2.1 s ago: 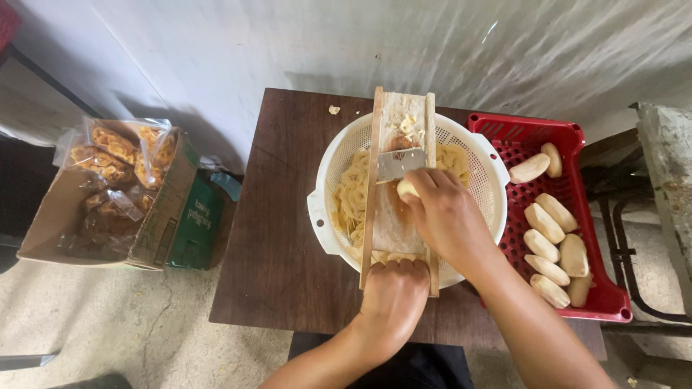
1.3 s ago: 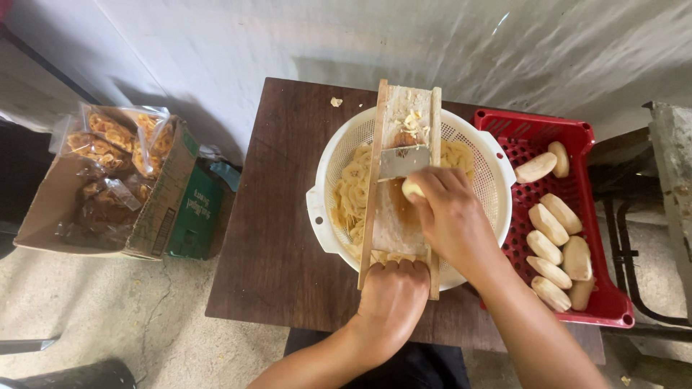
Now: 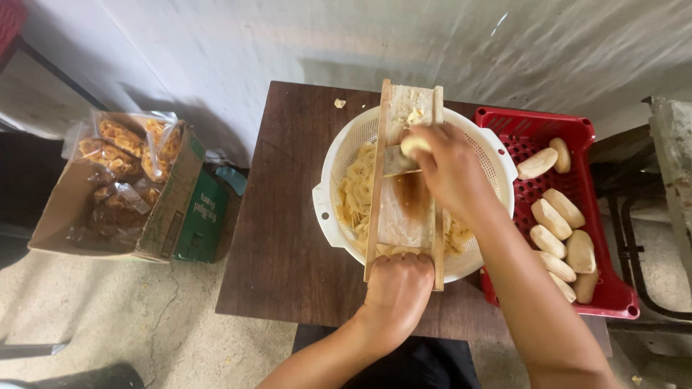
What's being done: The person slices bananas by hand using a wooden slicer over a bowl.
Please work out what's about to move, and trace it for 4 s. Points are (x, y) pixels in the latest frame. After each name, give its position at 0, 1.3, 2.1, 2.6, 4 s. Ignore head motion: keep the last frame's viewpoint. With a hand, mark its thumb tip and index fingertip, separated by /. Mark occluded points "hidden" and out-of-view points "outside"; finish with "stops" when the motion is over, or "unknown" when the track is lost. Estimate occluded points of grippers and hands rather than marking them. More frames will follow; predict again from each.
peeled banana: (413, 145) (411, 155) (414, 166) (419, 153) (412, 141)
right hand: (417, 152)/(414, 130) (411, 157)/(412, 142) (418, 172)/(415, 165) (422, 160)/(424, 139) (419, 143)/(411, 125)

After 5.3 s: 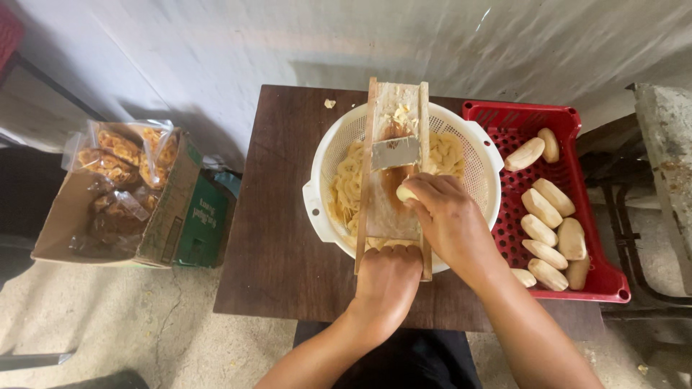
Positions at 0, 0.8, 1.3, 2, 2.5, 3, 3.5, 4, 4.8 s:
peeled banana: (407, 192) (410, 186) (395, 132) (398, 128) (403, 184) (395, 133) (406, 161) (408, 157) (400, 136)
right hand: (411, 205)/(407, 183) (417, 195)/(411, 176) (404, 138)/(395, 120) (404, 138)/(400, 121) (411, 197)/(406, 175) (400, 141)/(396, 121) (409, 168)/(408, 155) (414, 166)/(412, 141) (406, 144)/(402, 125)

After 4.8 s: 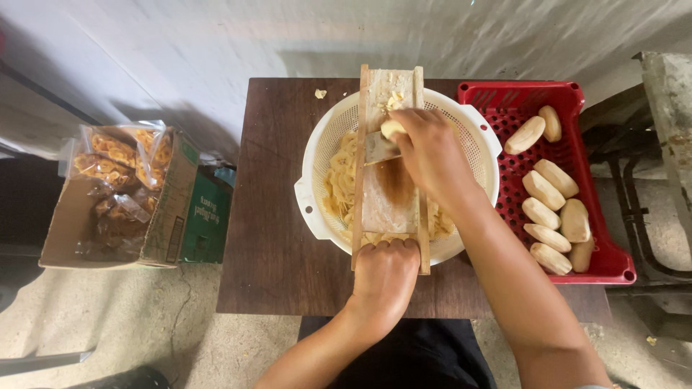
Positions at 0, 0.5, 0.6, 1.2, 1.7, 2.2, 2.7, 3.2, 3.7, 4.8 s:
peeled banana: (390, 129) (394, 136) (391, 122) (399, 170) (394, 121) (393, 140) (403, 160) (390, 121) (395, 183) (397, 153)
right hand: (398, 136)/(392, 116) (402, 144)/(398, 132) (395, 129)/(395, 115) (404, 182)/(405, 160) (400, 128)/(399, 107) (396, 150)/(395, 132) (405, 172)/(407, 153) (394, 127)/(395, 109) (401, 195)/(403, 173) (400, 160)/(401, 146)

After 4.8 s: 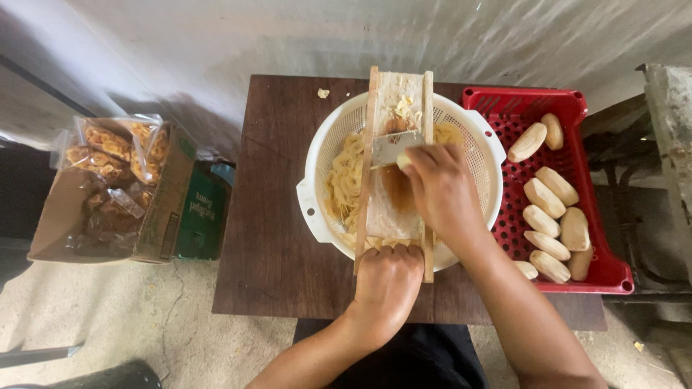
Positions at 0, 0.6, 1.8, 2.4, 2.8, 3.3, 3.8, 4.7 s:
peeled banana: (404, 161) (408, 176) (407, 198) (399, 127) (401, 174) (395, 140) (401, 152) (397, 126)
right hand: (408, 168)/(408, 154) (411, 191)/(413, 170) (417, 212)/(416, 192) (403, 136)/(402, 119) (408, 185)/(408, 166) (403, 148)/(400, 139) (410, 158)/(409, 141) (403, 132)/(401, 115)

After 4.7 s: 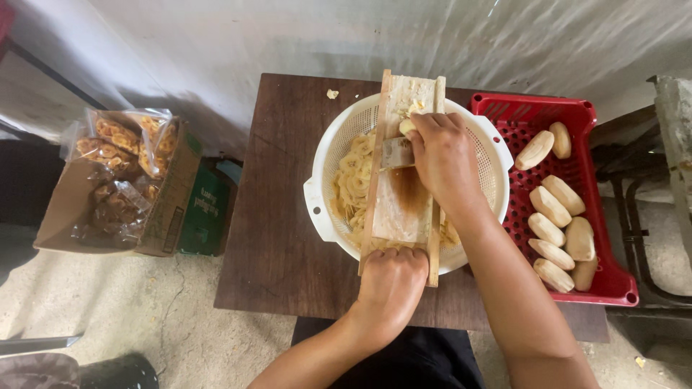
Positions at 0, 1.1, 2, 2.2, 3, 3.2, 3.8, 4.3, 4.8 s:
peeled banana: (408, 128) (410, 161) (420, 170) (410, 187) (412, 158) (408, 192) (397, 129) (406, 196) (402, 136)
right hand: (413, 134)/(412, 117) (417, 168)/(416, 155) (427, 174)/(428, 162) (419, 197)/(420, 181) (419, 164)/(419, 151) (416, 202)/(417, 185) (404, 131)/(402, 120) (417, 208)/(414, 190) (409, 141)/(408, 130)

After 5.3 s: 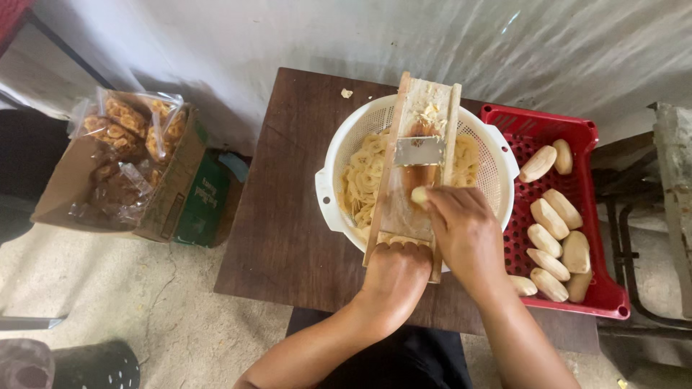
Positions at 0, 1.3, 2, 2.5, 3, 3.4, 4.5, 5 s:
peeled banana: (419, 196) (417, 191) (415, 141) (420, 193) (417, 153) (417, 139) (417, 165) (417, 171)
right hand: (429, 202)/(432, 189) (428, 203)/(427, 186) (425, 147)/(423, 138) (428, 204)/(429, 194) (426, 158)/(426, 149) (424, 145)/(427, 133) (427, 173)/(424, 163) (432, 180)/(424, 166)

